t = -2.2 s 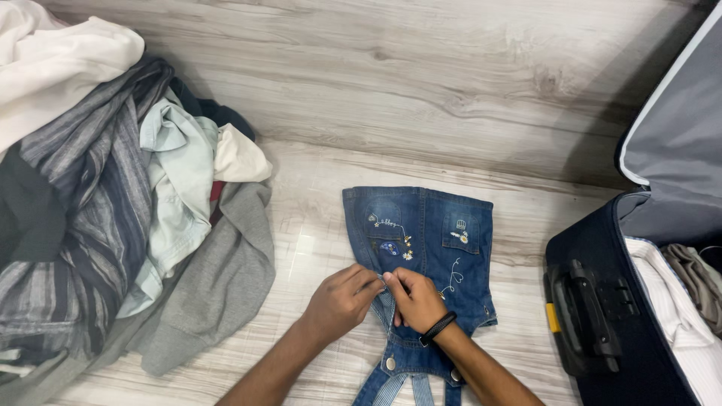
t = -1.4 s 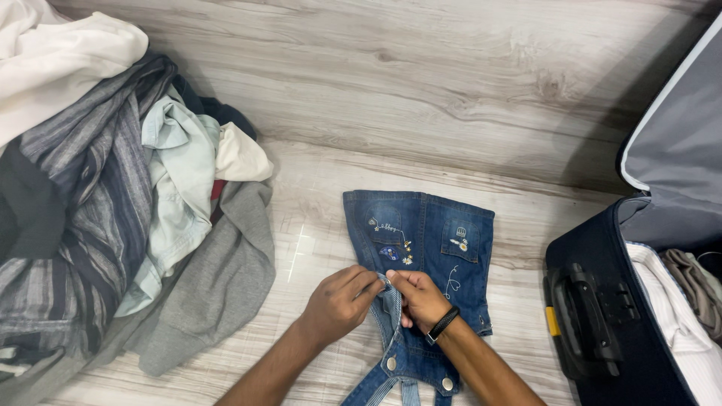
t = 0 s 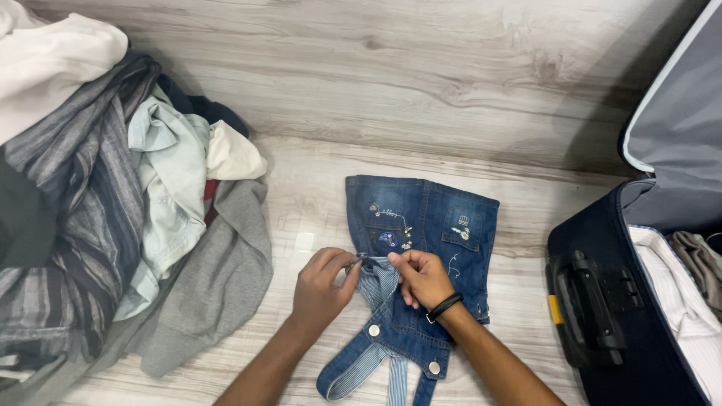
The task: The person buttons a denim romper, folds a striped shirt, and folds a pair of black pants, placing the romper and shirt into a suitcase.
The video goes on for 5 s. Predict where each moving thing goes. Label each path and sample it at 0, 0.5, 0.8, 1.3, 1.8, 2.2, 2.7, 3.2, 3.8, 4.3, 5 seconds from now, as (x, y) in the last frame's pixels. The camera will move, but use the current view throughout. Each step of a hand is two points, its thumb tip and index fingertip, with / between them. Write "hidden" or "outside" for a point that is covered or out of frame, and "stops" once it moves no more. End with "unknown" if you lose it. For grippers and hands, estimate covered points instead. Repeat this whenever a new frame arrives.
blue denim romper: (420, 253) (412, 261) (406, 263) (416, 258) (411, 241) stops
left hand: (357, 265)/(353, 259) (349, 275)/(345, 270) (359, 286)/(369, 279) (373, 303)/(378, 273) (376, 277)/(375, 284) (374, 281)/(374, 280) (372, 279)/(372, 279) (383, 288)/(382, 275) (377, 276)/(376, 278) stops
right hand: (393, 257)/(397, 274) (406, 279)/(407, 270) (423, 321)/(417, 295) (388, 340)/(380, 316) (388, 286)/(388, 279) (387, 295)/(382, 280) (387, 298)/(382, 281) (390, 280)/(390, 276) (377, 289)/(388, 278) (384, 292)/(386, 282) (377, 290)/(382, 282)

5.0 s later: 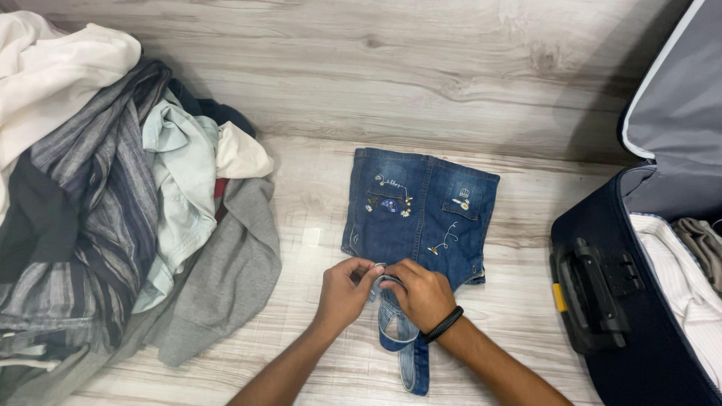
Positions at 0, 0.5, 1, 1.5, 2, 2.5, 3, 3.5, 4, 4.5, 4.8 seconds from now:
blue denim romper: (416, 235) (415, 236) (414, 236) (407, 236) (403, 234) (407, 230) (407, 223) stops
left hand: (381, 269)/(379, 273) (377, 269)/(382, 274) (376, 269)/(380, 275) (347, 249)/(351, 255) (336, 240)/(335, 266) (382, 295)/(387, 268) (410, 337)/(414, 333) (412, 288)/(419, 282) (392, 269)/(394, 264) (385, 263)/(387, 262) (382, 263)/(385, 263)
right hand: (384, 282)/(388, 274) (399, 277)/(390, 274) (395, 277)/(389, 274) (379, 302)/(374, 300) (403, 279)/(400, 272) (434, 272)/(432, 259) (434, 251)/(431, 245) (421, 262)/(418, 252) (388, 275)/(409, 278) (391, 275)/(397, 277) (391, 275)/(395, 277)

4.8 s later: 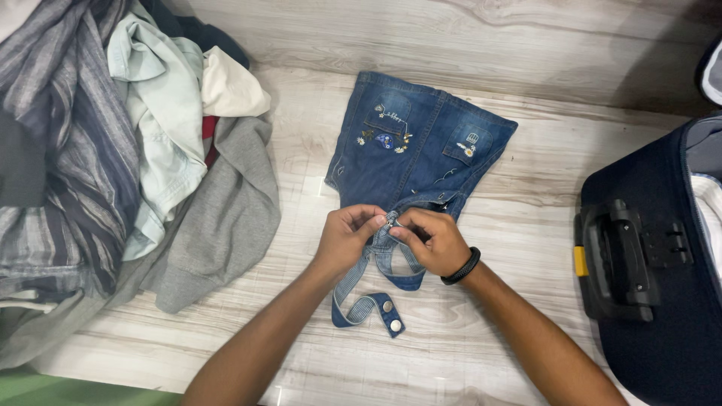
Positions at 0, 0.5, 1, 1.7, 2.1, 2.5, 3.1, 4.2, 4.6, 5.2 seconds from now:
blue denim romper: (410, 175) (407, 177) (406, 178) (405, 179) (405, 177) (406, 178) (403, 179) (399, 183) (404, 182) (414, 220)
left hand: (384, 218)/(387, 218) (383, 219)/(387, 219) (383, 220)/(388, 219) (381, 221)/(387, 220) (382, 219)/(387, 218) (384, 218)/(387, 219) (385, 221)/(388, 222) (366, 209)/(371, 209) (374, 215)/(376, 211) (376, 239)/(373, 210)
right hand: (392, 232)/(397, 234) (391, 235)/(399, 234) (393, 235)/(399, 235) (394, 235)/(399, 235) (393, 235)/(399, 234) (393, 236)/(401, 236) (391, 240)/(402, 240) (397, 258)/(413, 265) (386, 255)/(400, 236) (423, 230)/(428, 203)

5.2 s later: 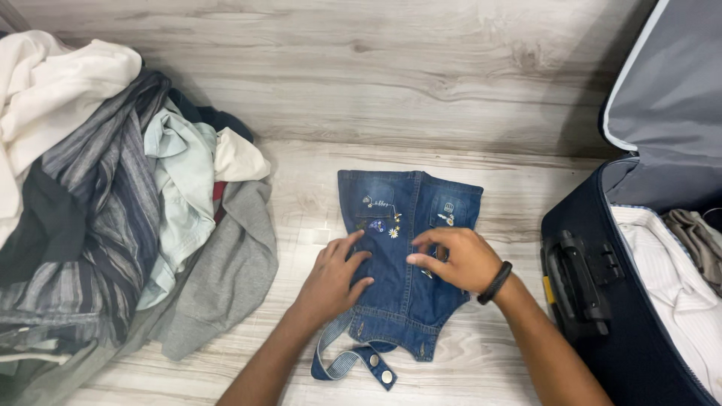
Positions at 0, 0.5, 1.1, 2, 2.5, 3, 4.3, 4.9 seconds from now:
blue denim romper: (404, 262) (409, 279) (389, 260) (387, 272) (409, 260) (423, 245) (409, 241) (365, 198)
left hand: (372, 282)/(367, 256) (357, 265)/(350, 246) (337, 240)/(310, 218) (366, 259)/(372, 276) (360, 258)/(366, 239) (334, 203)/(337, 197) (379, 214)/(376, 190) (367, 210)/(335, 136)
right hand: (412, 269)/(414, 246) (413, 268)/(418, 246) (415, 282)/(420, 277) (426, 232)/(431, 221) (460, 229)/(450, 222) (488, 184)/(491, 159) (459, 278)/(444, 179) (367, 198)/(358, 153)

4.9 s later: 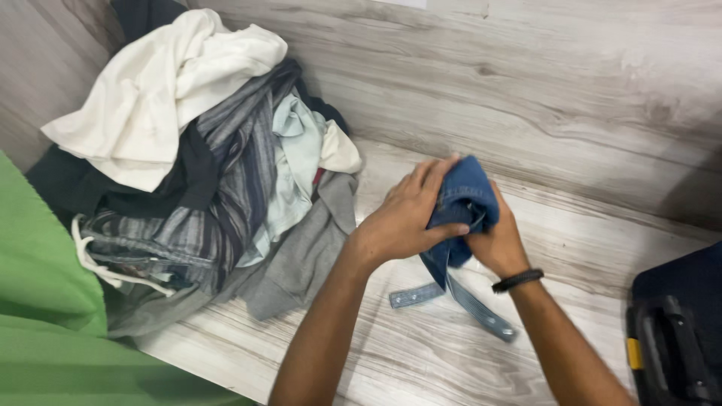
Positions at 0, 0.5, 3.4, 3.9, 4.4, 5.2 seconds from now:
blue denim romper: (463, 217) (162, 85) hidden hidden hidden (245, 104)
light blue striped shirt: hidden hidden outside outside (592, 258) (498, 308)
left hand: (469, 228)/(455, 152) (193, 67)/(164, 15) unknown
right hand: (459, 217)/(462, 172) (214, 87)/(203, 32) outside outside (684, 337)/(686, 314) (494, 271)/(496, 240)

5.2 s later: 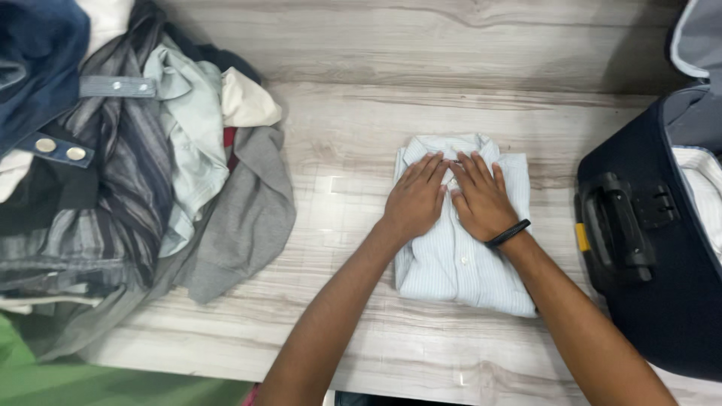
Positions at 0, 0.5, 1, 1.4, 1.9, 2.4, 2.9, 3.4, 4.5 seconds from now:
light blue striped shirt: (463, 231) (456, 227) (453, 228) (454, 226) (452, 228) (454, 227) (455, 223) (463, 220) (452, 270)
left hand: (442, 187)/(442, 159) (434, 182)/(440, 157) (439, 181)/(444, 173) (443, 183)/(442, 180) (440, 184)/(438, 182) (441, 182)/(426, 159) (421, 168)/(399, 143) (418, 154)/(411, 131) (424, 216)/(424, 193)
right hand: (454, 195)/(453, 162) (450, 187)/(452, 174) (453, 182)/(452, 178) (452, 180)/(456, 174) (452, 185)/(452, 170) (451, 183)/(472, 154) (492, 167)/(502, 149) (515, 163)/(527, 156) (479, 231)/(473, 212)

